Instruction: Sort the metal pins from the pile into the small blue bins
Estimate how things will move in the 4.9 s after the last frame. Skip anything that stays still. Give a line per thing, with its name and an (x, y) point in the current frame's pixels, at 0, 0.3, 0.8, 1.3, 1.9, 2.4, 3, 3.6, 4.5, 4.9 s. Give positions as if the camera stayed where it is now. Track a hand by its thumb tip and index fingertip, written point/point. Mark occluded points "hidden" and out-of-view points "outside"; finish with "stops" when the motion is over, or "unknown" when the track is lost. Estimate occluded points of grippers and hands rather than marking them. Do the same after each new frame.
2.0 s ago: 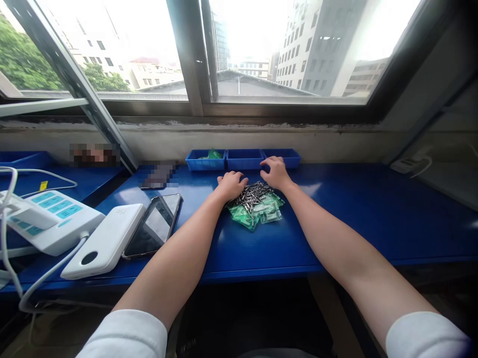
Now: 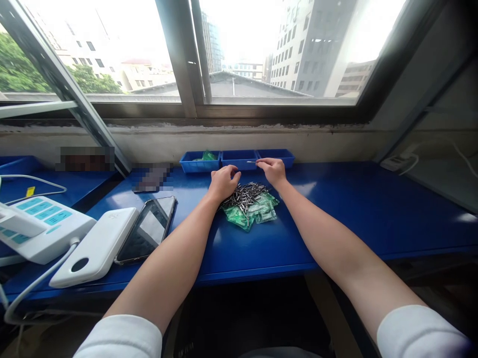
metal pin: (252, 162) (271, 155) hidden hidden hidden hidden hidden hidden hidden hidden
metal pin: hidden hidden hidden hidden (244, 178) (244, 174) (244, 173) (264, 153) hidden hidden
left hand: (240, 173)/(239, 171) (239, 176)/(241, 177) (240, 178)/(241, 180) (240, 180)/(241, 181) (242, 177)/(245, 179) (242, 176)/(244, 178) (240, 175)/(242, 179) (239, 177)/(236, 173) (239, 180)/(239, 180) (239, 180)/(239, 181)
right hand: (259, 163)/(256, 163) (264, 170)/(268, 159) (252, 177)/(251, 168) (242, 188)/(242, 187) (244, 177)/(246, 181) (247, 167)/(249, 173) (247, 172)/(246, 174) (261, 168)/(263, 156) (241, 189)/(241, 186) (241, 189)/(241, 185)

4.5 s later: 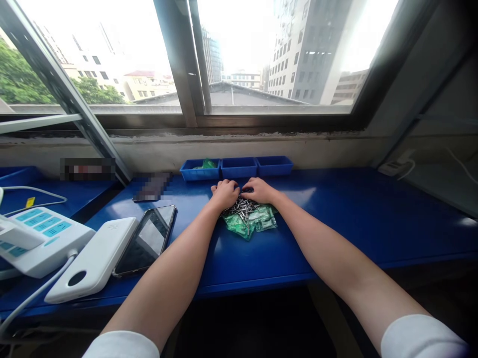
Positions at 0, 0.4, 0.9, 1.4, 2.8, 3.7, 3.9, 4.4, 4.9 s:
right hand: (241, 196)/(241, 193) (241, 196)/(240, 193) (241, 191)/(243, 194) (243, 176)/(249, 190) (249, 183)/(251, 166) (245, 194)/(245, 195) (245, 193)/(246, 194) (244, 179)/(249, 189) (246, 185)/(246, 184)

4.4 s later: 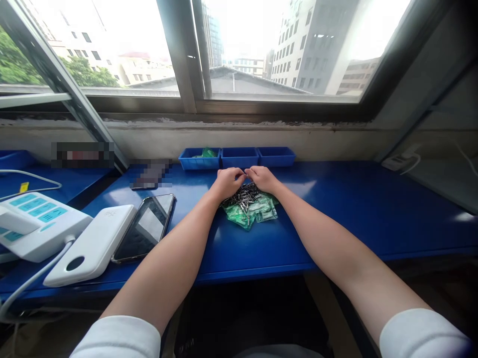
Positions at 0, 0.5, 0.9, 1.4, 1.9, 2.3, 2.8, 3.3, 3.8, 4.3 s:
metal pin: (245, 173) (243, 174) (259, 154) hidden hidden hidden hidden hidden hidden hidden
left hand: (245, 175)/(246, 178) (239, 174)/(241, 178) (238, 171)/(237, 169) (239, 177)/(238, 175) (241, 180)/(240, 180) (241, 180)/(240, 180) (240, 180)/(240, 180) (237, 177)/(240, 180) (235, 178)/(240, 179) (237, 170)/(241, 173)
right hand: (245, 170)/(250, 180) (247, 175)/(247, 174) (260, 164)/(260, 157) (265, 171)/(272, 155) (244, 185)/(243, 181) (244, 186)/(245, 186) (245, 186)/(242, 186) (243, 187)/(240, 187) (241, 188)/(238, 189) (244, 176)/(242, 179)

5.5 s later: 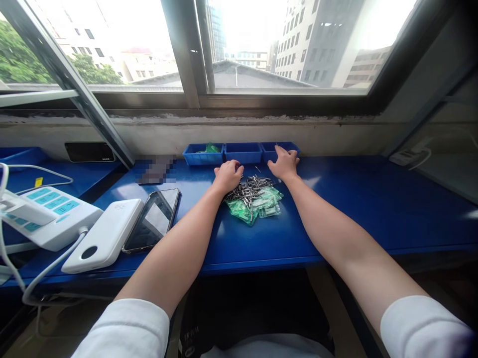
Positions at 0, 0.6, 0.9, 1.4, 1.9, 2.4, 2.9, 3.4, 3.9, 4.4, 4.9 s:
left hand: (242, 166)/(241, 166) (242, 169)/(241, 169) (242, 169)/(242, 169) (243, 170)/(242, 170) (243, 170)/(243, 170) (243, 170)/(242, 171) (243, 170)/(243, 171) (244, 170)/(242, 171) (244, 169)/(243, 171) (244, 165)/(244, 169) (247, 167)/(248, 172)
right hand: (269, 161)/(275, 147) (259, 165)/(259, 156) (246, 183)/(244, 178) (248, 180)/(247, 179) (246, 180)/(245, 180) (244, 182)/(243, 181) (242, 187)/(241, 185) (244, 190)/(241, 187) (244, 183)/(243, 183) (244, 171)/(248, 177) (247, 161)/(253, 175)

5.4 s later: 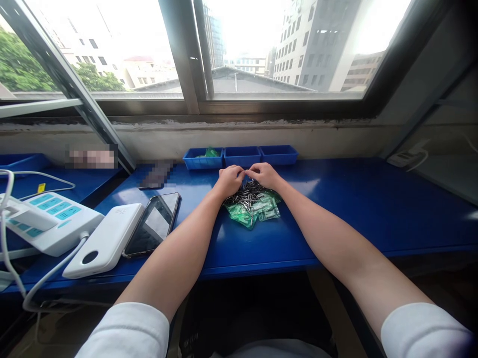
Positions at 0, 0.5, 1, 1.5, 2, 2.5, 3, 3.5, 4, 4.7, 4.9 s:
metal pin: (246, 172) (246, 172) (246, 169) (260, 155) hidden hidden hidden hidden hidden hidden hidden
metal pin: hidden hidden hidden hidden hidden hidden hidden (246, 169) (246, 170) (247, 167) (256, 154)
left hand: (245, 172)/(246, 176) (244, 171)/(245, 175) (244, 172)/(245, 176) (240, 171)/(239, 168) (240, 174)/(239, 173) (239, 174)/(239, 174) (240, 175)/(240, 175) (241, 172)/(243, 173) (246, 173)/(247, 174) (244, 169)/(244, 172) (241, 168)/(241, 170)
right hand: (245, 171)/(249, 177) (247, 174)/(246, 172) (248, 171)/(248, 170) (261, 165)/(260, 157) (267, 170)/(273, 153) (246, 182)/(245, 177) (247, 183)/(245, 184) (246, 169)/(246, 171) (246, 168)/(247, 168) (249, 166)/(249, 166) (254, 164)/(256, 154)

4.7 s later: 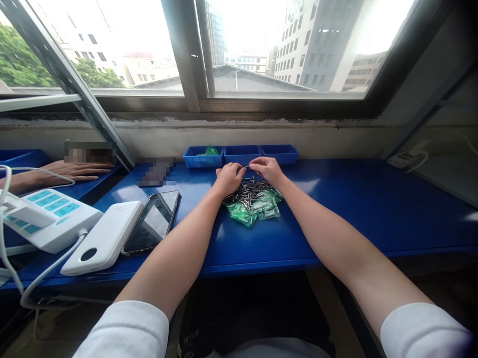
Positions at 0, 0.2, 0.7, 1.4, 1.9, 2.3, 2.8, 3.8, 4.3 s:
metal pin: (247, 166) (257, 153) hidden hidden hidden hidden hidden hidden hidden
left hand: (245, 168)/(244, 171) (241, 167)/(241, 169) (241, 167)/(241, 171) (239, 169)/(240, 171) (241, 175)/(242, 177) (243, 177)/(244, 179) (244, 177)/(244, 181) (247, 169)/(247, 171) (242, 167)/(242, 176)
right hand: (250, 165)/(249, 165) (254, 163)/(257, 154) (252, 168)/(259, 153) (256, 165)/(254, 162) (247, 182)/(249, 182) (248, 183)/(248, 183) (245, 183)/(245, 183) (246, 164)/(250, 174) (248, 166)/(249, 168)

